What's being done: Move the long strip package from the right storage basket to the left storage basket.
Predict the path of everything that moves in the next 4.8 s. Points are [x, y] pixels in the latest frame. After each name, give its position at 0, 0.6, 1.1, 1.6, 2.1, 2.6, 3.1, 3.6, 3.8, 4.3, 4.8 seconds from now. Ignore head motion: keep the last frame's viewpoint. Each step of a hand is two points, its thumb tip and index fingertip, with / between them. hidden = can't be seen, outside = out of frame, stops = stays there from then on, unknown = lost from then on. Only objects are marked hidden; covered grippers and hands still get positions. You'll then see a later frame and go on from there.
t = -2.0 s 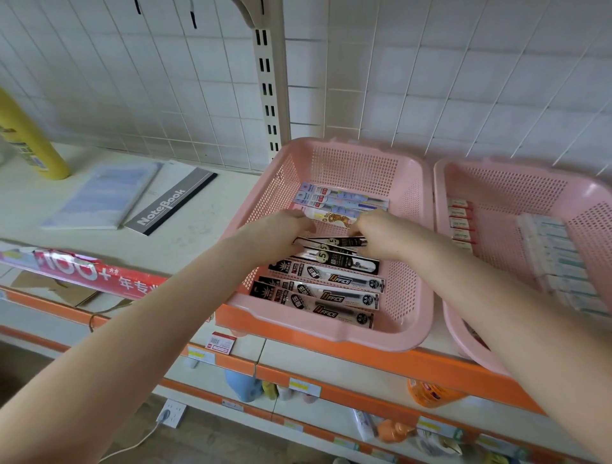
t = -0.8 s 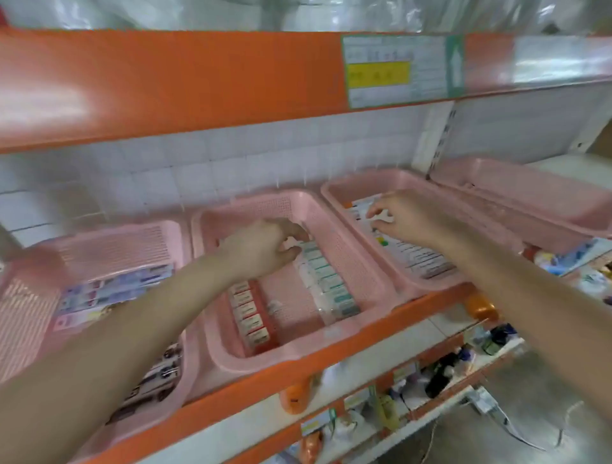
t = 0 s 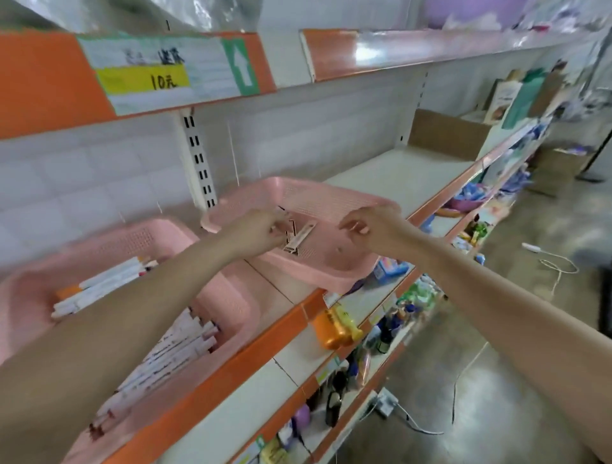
black strip package with yellow 5: [294, 234] [294, 234] [294, 234] [304, 235] [217, 211] outside hidden hidden hidden hidden hidden
white and black strip package: [300, 237] [300, 237] [300, 237] [339, 230] [275, 207] [22, 357] outside hidden outside outside outside
left hand: [283, 235]/[292, 230] [284, 232]/[288, 225] [295, 236]/[289, 228] [305, 232]/[297, 234] [217, 203]/[214, 203] outside unknown
right hand: [351, 233]/[338, 228] [316, 234]/[308, 229] [326, 239]/[318, 237] [343, 230]/[331, 228] [286, 201]/[273, 201] [79, 328]/[64, 335] outside unknown

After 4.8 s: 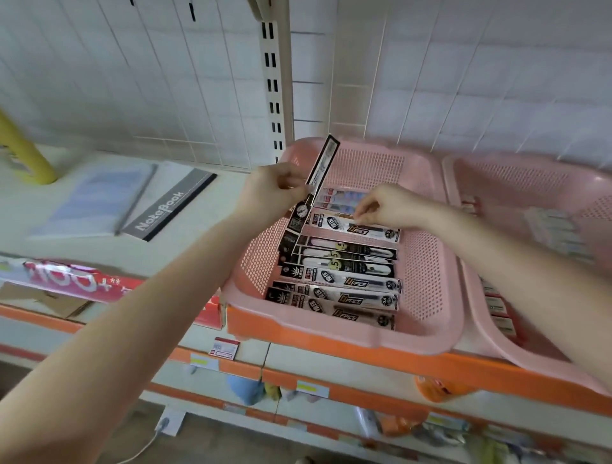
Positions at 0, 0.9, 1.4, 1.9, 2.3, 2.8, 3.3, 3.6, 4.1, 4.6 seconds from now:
black strip package with yellow 5: [310, 193] [323, 210] [332, 209] [338, 219] [337, 246] stops
white and black strip package: [347, 226] [333, 282] stops
left hand: [309, 185]/[309, 173] [328, 203]/[326, 192] [330, 219]/[325, 218] [328, 212]/[335, 206] [316, 235]/[323, 228] [319, 229]/[326, 224] outside outside outside outside
right hand: [352, 225]/[350, 220] [355, 196]/[350, 202] [360, 180]/[351, 186] [381, 213]/[365, 203] [357, 246]/[351, 241] [372, 201]/[366, 195] outside outside outside outside

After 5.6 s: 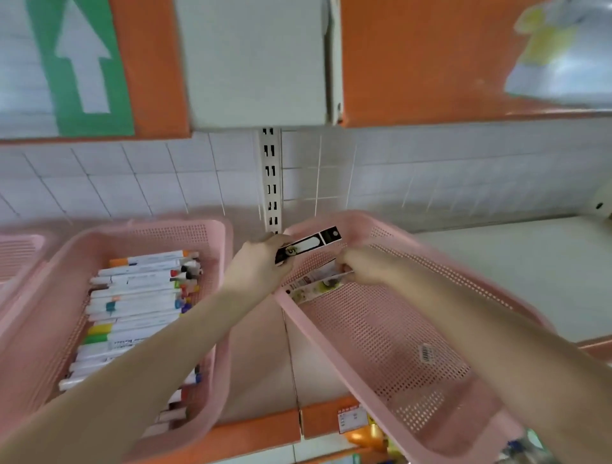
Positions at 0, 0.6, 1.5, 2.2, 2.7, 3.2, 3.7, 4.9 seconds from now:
black strip package with yellow 5: [307, 245] [276, 226] outside outside outside outside outside outside
green and white strip package: [323, 286] [326, 245] outside outside outside outside outside outside
left hand: [288, 254]/[292, 233] [259, 241]/[261, 222] outside outside outside outside outside outside
right hand: [341, 281]/[337, 274] [339, 252]/[342, 247] outside outside outside outside outside outside

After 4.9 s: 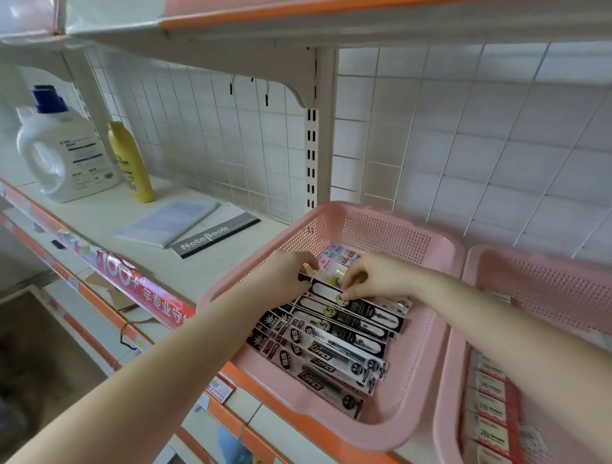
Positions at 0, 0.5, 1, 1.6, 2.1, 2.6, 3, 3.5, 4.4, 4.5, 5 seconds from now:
left hand: [308, 279]/[319, 264] [298, 282]/[312, 267] [316, 311]/[329, 288] [592, 298]/[609, 291] unknown
right hand: [337, 298]/[338, 292] [349, 295]/[337, 281] [362, 261]/[347, 259] outside unknown

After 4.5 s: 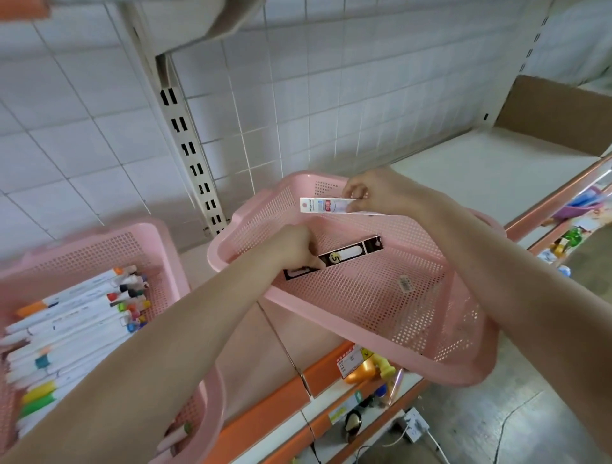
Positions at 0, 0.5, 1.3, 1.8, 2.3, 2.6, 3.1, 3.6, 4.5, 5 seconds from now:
black strip package with yellow 5: [334, 257] [270, 200] hidden outside outside outside hidden outside outside outside
white and lavender strip package: [344, 206] [331, 174] outside outside outside outside stops
left hand: [325, 265]/[312, 255] [253, 209]/[254, 201] unknown
right hand: [347, 210]/[343, 199] [332, 167]/[326, 166] outside outside outside outside outside outside outside outside

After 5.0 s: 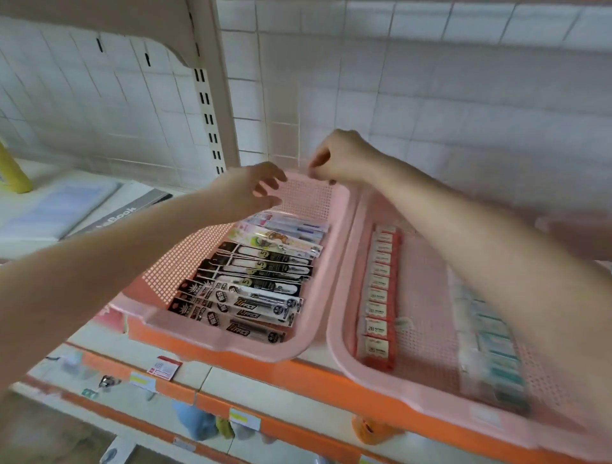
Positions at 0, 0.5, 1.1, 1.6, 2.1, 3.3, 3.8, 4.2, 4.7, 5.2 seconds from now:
left hand: [280, 203]/[286, 183] [424, 309]/[431, 285] [402, 352]/[412, 292] [424, 310]/[407, 268] [226, 224]/[244, 207] [244, 261]/[244, 247] [242, 243]/[252, 242] [239, 247]/[260, 242] [234, 269]/[248, 255] [232, 277]/[240, 262]
right hand: [314, 173]/[308, 173] [459, 284]/[446, 258] [474, 366]/[436, 300] [434, 247]/[417, 230] [285, 224]/[274, 203] [290, 254]/[292, 246] [290, 245]/[292, 235] [285, 255]/[285, 248] [280, 283]/[283, 258] [277, 270]/[279, 260]

